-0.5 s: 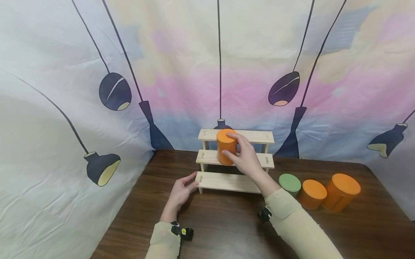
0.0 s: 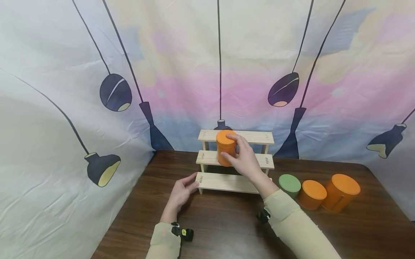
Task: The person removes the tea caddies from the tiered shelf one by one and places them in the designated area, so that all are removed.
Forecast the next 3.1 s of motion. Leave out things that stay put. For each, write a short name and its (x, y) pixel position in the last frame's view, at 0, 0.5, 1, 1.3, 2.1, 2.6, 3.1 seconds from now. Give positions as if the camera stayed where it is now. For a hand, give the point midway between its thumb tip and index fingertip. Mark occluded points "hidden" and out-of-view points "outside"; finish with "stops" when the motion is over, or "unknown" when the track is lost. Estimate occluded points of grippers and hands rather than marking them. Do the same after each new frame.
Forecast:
tall orange tea caddy: (226, 148) (231, 148) (265, 148) (295, 148) (391, 172) (384, 191) (373, 200)
right hand: (219, 145) (225, 147) (264, 147) (295, 149) (397, 171) (392, 185) (370, 193)

